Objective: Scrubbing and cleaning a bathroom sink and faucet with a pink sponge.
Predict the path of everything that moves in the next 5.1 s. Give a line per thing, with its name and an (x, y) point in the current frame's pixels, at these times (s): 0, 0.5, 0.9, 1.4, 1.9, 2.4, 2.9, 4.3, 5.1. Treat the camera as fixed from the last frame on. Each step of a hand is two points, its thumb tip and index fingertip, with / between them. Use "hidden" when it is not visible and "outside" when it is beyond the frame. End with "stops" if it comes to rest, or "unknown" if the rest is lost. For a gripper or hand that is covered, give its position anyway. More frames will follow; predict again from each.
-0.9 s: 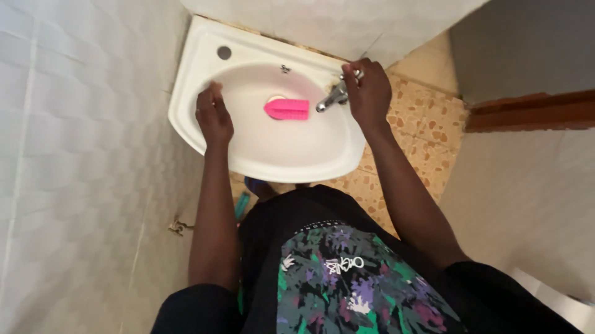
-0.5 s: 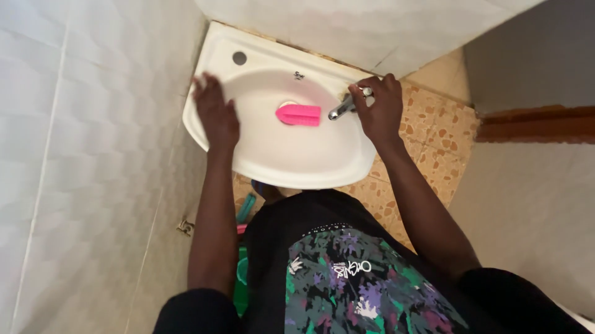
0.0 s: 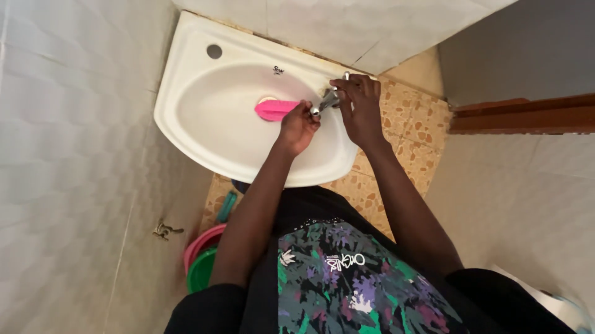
chrome cross tap handle: (346, 86) (344, 88) (353, 74) (353, 74) (353, 74) (353, 74) (353, 74) (339, 93) (344, 91)
left hand: (303, 101)/(307, 107) (304, 105)/(307, 110) (222, 102)/(229, 106) (210, 43)/(221, 41) (199, 100)/(200, 98) (187, 112)/(187, 108) (232, 119)/(233, 116) (287, 95)/(293, 100) (296, 105)/(301, 110)
right hand: (340, 93)/(334, 83) (335, 96)/(328, 85) (254, 93)/(250, 72) (224, 75)/(218, 43) (209, 94)/(187, 63) (217, 155)/(197, 119) (334, 161)/(324, 137) (325, 90)/(333, 87) (336, 102)/(329, 85)

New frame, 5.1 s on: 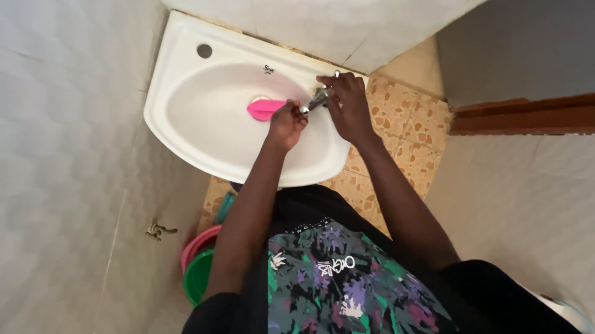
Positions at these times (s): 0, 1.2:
pink scrubbing sponge: (268, 110) (254, 107)
chrome cross tap handle: (337, 83) (354, 81)
left hand: (291, 100)/(297, 104) (275, 99)/(270, 94)
right hand: (330, 95)/(322, 77) (312, 90)/(308, 96)

